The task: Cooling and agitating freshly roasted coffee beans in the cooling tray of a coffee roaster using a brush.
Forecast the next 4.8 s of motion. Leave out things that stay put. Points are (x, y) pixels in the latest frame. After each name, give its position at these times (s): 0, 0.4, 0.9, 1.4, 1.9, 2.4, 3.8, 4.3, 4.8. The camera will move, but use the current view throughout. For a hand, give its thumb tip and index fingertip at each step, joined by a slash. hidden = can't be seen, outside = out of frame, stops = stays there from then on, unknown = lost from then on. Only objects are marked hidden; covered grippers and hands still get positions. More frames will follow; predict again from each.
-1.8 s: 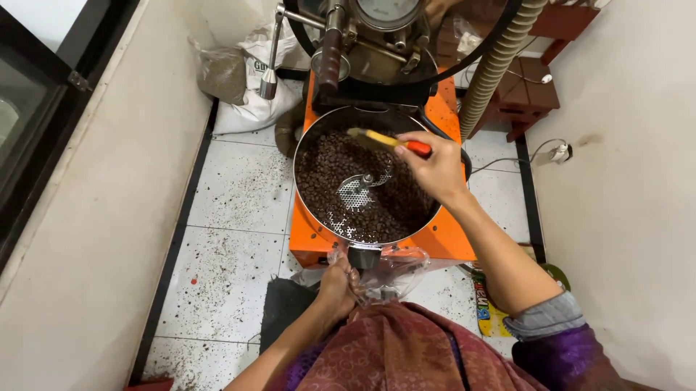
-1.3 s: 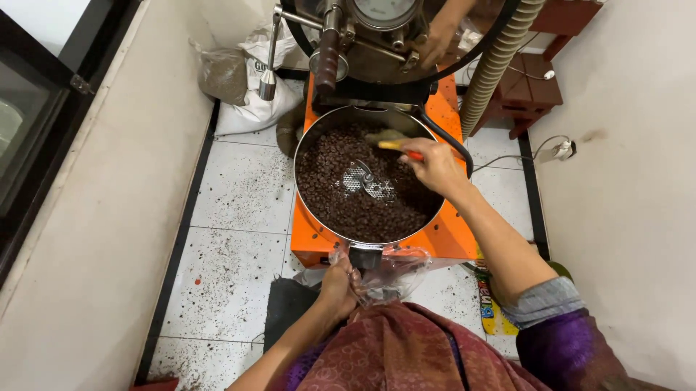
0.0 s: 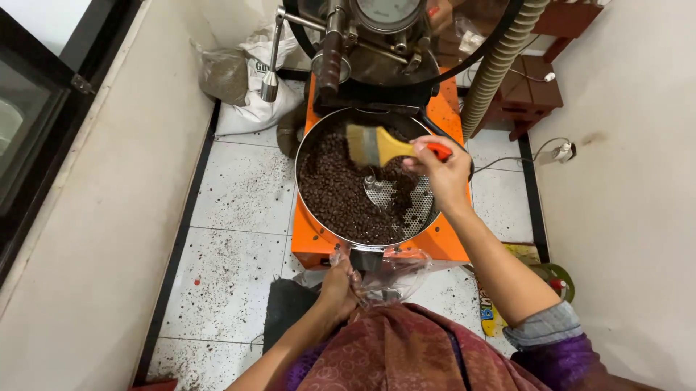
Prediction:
yellow brush with red-tipped handle: (389, 148) (388, 135) (346, 200) (394, 186) (418, 204) (343, 192) (337, 195) (391, 142) (414, 192)
right hand: (416, 146)/(415, 142) (418, 136)/(418, 134) (355, 187)/(351, 188) (408, 178)/(401, 176) (419, 212)/(417, 209) (347, 188)/(345, 179) (345, 195)/(340, 188) (388, 157)/(386, 152) (406, 181)/(407, 185)

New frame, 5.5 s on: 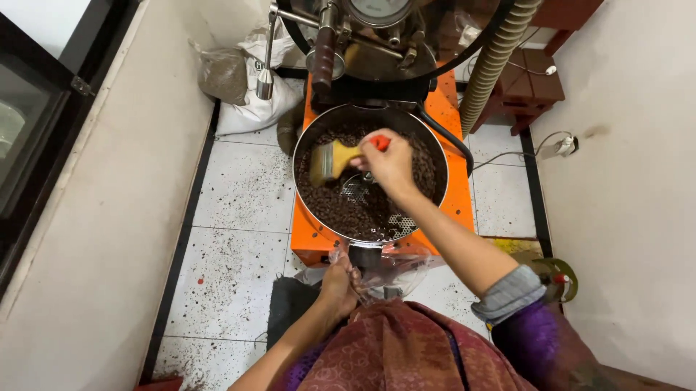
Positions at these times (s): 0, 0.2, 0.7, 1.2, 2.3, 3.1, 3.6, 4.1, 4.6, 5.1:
yellow brush with red-tipped handle: (343, 156) (340, 183) (384, 203) (416, 200) (349, 135) (418, 181) (369, 199) (330, 152) (374, 205) (404, 150)
right hand: (365, 146)/(361, 146) (352, 170)/(348, 170) (388, 190)/(384, 190) (417, 194)/(411, 196) (368, 149)/(361, 144) (411, 174)/(416, 174) (375, 183)/(372, 180) (346, 145)/(343, 143) (376, 188)/(376, 191) (418, 153)/(413, 152)

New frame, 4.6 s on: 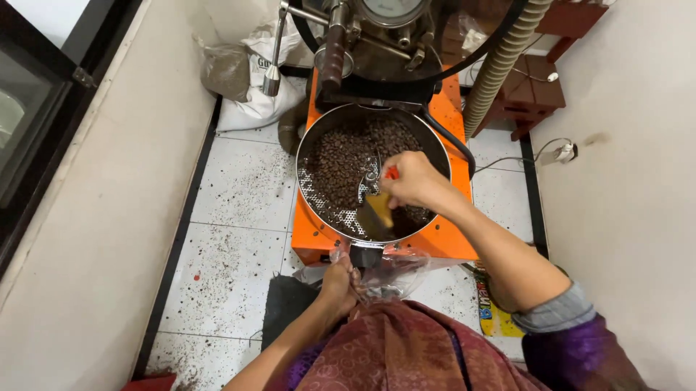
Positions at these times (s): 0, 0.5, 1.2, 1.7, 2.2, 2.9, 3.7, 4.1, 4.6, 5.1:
yellow brush with red-tipped handle: (380, 205) (412, 150) (424, 186) (362, 199) (350, 139) (391, 207) (393, 140) (424, 190) (375, 198) (348, 156)
right hand: (382, 187)/(382, 191) (426, 154)/(421, 153) (420, 181)/(425, 181) (372, 185)/(369, 181) (367, 132)/(367, 132) (396, 191)/(394, 192) (404, 151)/(403, 148) (423, 179)/(426, 179) (391, 183)/(388, 179) (369, 155)/(364, 153)

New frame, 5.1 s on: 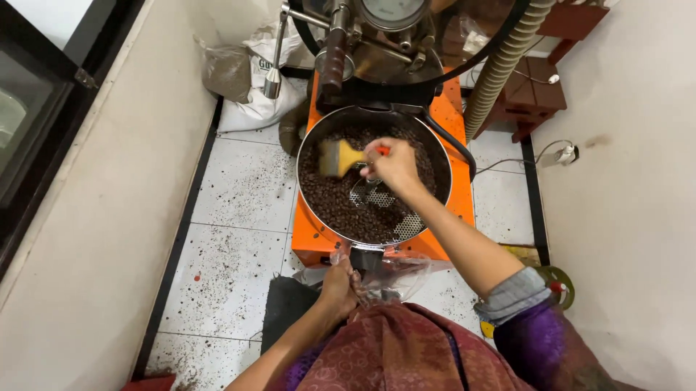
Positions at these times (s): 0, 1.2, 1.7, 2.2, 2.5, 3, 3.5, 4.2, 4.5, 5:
yellow brush with red-tipped handle: (348, 156) (412, 214) (341, 173) (364, 125) (330, 161) (377, 210) (425, 207) (345, 170) (375, 132) (417, 158)
right hand: (368, 155)/(363, 153) (419, 213)/(414, 215) (358, 175)/(354, 167) (377, 126)/(374, 119) (342, 157)/(335, 155) (385, 196)/(381, 198) (437, 201)/(428, 205) (361, 176)/(355, 172) (392, 147)/(384, 139) (425, 161)/(423, 156)

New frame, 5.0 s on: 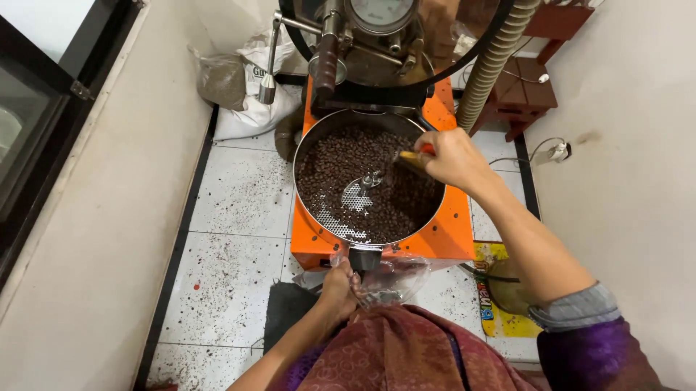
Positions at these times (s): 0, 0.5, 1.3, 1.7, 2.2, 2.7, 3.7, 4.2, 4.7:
yellow brush with red-tipped handle: (412, 157) (372, 134) (367, 196) (410, 160) (411, 192) (374, 199) (405, 201) (384, 165) (381, 131)
right hand: (421, 160)/(418, 155) (386, 146)/(376, 143) (377, 178)/(373, 178) (424, 164)/(417, 165) (415, 190)/(414, 195) (388, 188)/(382, 186) (409, 185)/(406, 188) (403, 157)/(400, 154) (398, 147)/(393, 141)

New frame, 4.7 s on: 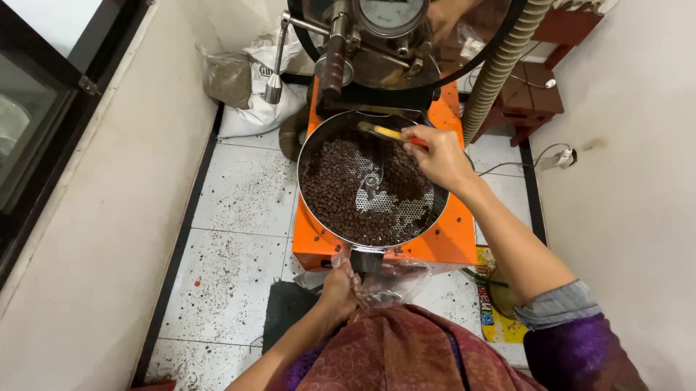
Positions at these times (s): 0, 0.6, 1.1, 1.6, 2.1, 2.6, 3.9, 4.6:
yellow brush with red-tipped handle: (387, 133) (402, 155) (415, 207) (394, 175) (374, 139) (350, 142) (385, 212) (390, 217)
right hand: (404, 150)/(399, 143) (415, 164)/(413, 162) (415, 196)/(415, 196) (412, 167)/(410, 165) (395, 151)/(389, 150) (376, 155)/(366, 160) (400, 201)/(394, 199) (405, 207)/(399, 207)

